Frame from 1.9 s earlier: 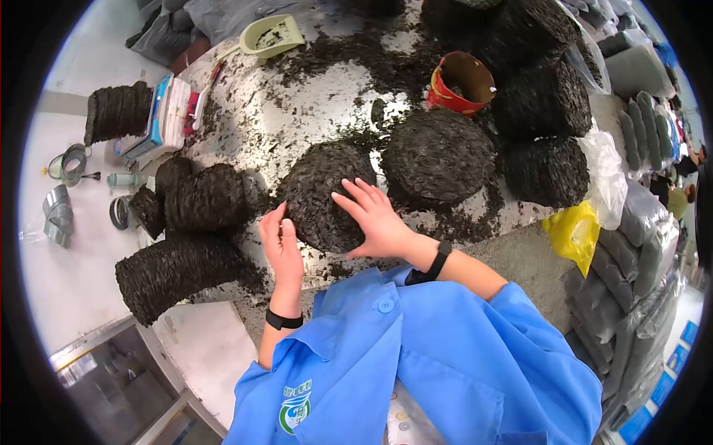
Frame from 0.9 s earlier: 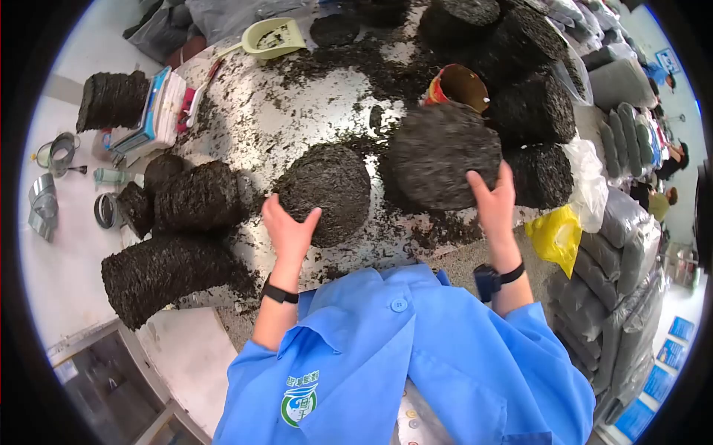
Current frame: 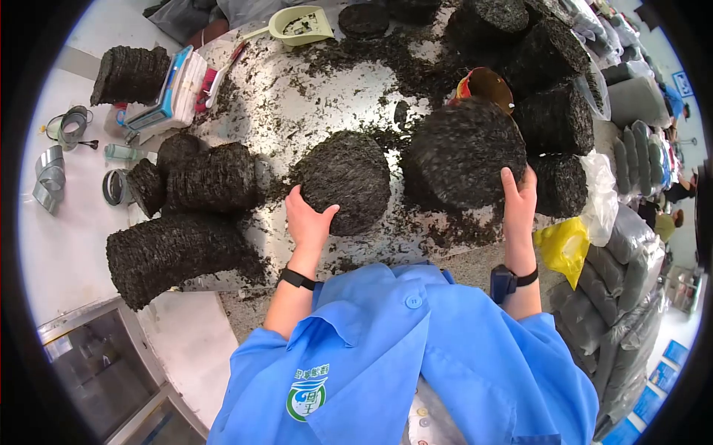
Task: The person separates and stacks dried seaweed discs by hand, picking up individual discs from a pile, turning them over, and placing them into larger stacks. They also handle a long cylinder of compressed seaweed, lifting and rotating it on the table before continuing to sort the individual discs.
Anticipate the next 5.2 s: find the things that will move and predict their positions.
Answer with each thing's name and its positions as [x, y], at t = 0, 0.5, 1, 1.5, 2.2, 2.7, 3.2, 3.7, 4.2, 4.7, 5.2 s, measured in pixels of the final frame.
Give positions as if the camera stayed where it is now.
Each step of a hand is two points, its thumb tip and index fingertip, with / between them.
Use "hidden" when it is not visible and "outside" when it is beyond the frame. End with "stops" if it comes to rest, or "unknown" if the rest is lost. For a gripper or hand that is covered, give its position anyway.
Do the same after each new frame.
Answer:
dried seaweed disc: [343, 182] [356, 175] [399, 162] [393, 180] [488, 149] [488, 149] hidden hidden hidden hidden hidden
dried seaweed disc: hidden hidden hidden hidden [355, 171] [341, 175] [488, 146] [509, 144] hidden hidden hidden
dried seaweed disc: hidden hidden hidden hidden hidden hidden [354, 179] [420, 148] [498, 144] hidden hidden
dried seaweed disc: hidden hidden hidden hidden hidden hidden hidden hidden [359, 135] [478, 152] [478, 152]
left hand: [333, 207]/[297, 188] [363, 223]/[336, 177] [386, 194]/[387, 166] [346, 188]/[367, 174] [337, 186]/[304, 176] [329, 189]/[320, 177] [315, 192]/[333, 181] [418, 203]/[396, 143] [356, 140]/[367, 119] [330, 184]/[294, 170] [329, 195]/[292, 185]
right hand: [499, 172]/[515, 162] [365, 248]/[369, 191] [436, 216]/[434, 185] [439, 223]/[432, 191] [357, 227]/[355, 174] [354, 219]/[352, 171] [508, 162]/[532, 144] [407, 225]/[439, 142] [542, 161]/[548, 146] [579, 201]/[588, 182] [346, 232]/[347, 175]

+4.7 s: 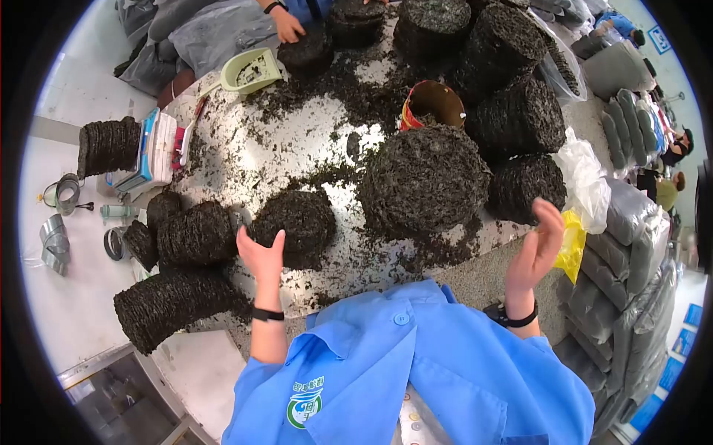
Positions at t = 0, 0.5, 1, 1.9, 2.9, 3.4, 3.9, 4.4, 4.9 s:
cylindrical stack of seaweed discs: [421, 187] [421, 187] [421, 187] [421, 187] [421, 187] [421, 187] [421, 187] [425, 188] [387, 223]
dried seaweed disc: [294, 224] [288, 232] [425, 178] [425, 178] hidden hidden hidden hidden hidden
dried seaweed disc: hidden hidden [286, 237] [428, 50] hidden hidden hidden hidden hidden
dried seaweed disc: hidden hidden hidden hidden [379, 194] [407, 203] hidden hidden hidden
dried seaweed disc: hidden hidden hidden hidden [273, 241] [290, 239] [424, 190] hidden hidden
dried seaweed disc: hidden hidden hidden hidden hidden hidden [257, 178] [422, 185] hidden
left hand: [283, 236]/[249, 229] [284, 246]/[252, 241] [274, 254]/[261, 250] [417, 75]/[390, 48] [228, 281]/[256, 242] [278, 300]/[299, 233] [274, 236]/[275, 197] [423, 220]/[413, 176] [341, 236]/[328, 213]
right hand: [525, 230]/[535, 205] [304, 277]/[295, 227] [319, 250]/[326, 223] [428, 273]/[427, 243] [405, 218]/[413, 188] [299, 309]/[300, 236] [466, 197]/[457, 184] [467, 191]/[461, 192] [440, 191]/[426, 195]

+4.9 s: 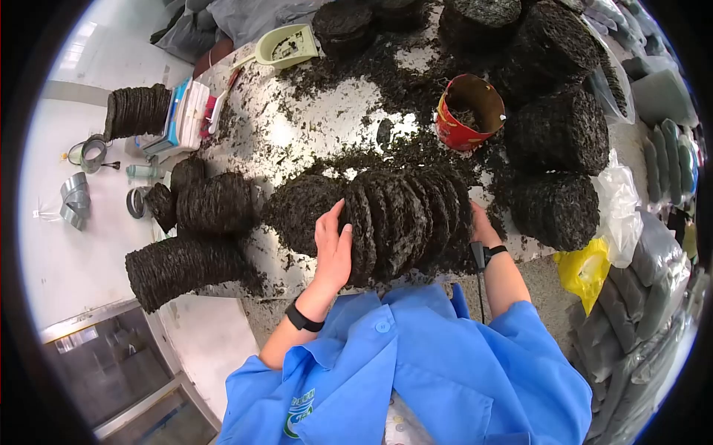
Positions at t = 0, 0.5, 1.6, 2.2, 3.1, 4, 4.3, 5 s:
cylindrical stack of seaweed discs: [405, 220] [446, 234] [430, 259] [434, 254] [428, 254] [509, 175] [503, 138] [492, 145]
left hand: [350, 230]/[341, 203] [358, 218]/[359, 218] [361, 249]/[369, 242] [355, 254]/[360, 241] [348, 249]/[356, 240] [527, 211]/[541, 172] [537, 179]/[528, 133] [285, 230]/[270, 231]
right hand: [467, 195]/[453, 197] [530, 224]/[515, 220] [497, 243]/[483, 243] [514, 243]/[498, 237] [491, 263]/[497, 239] [506, 214]/[487, 204] [508, 199]/[493, 192] [339, 250]/[329, 225]

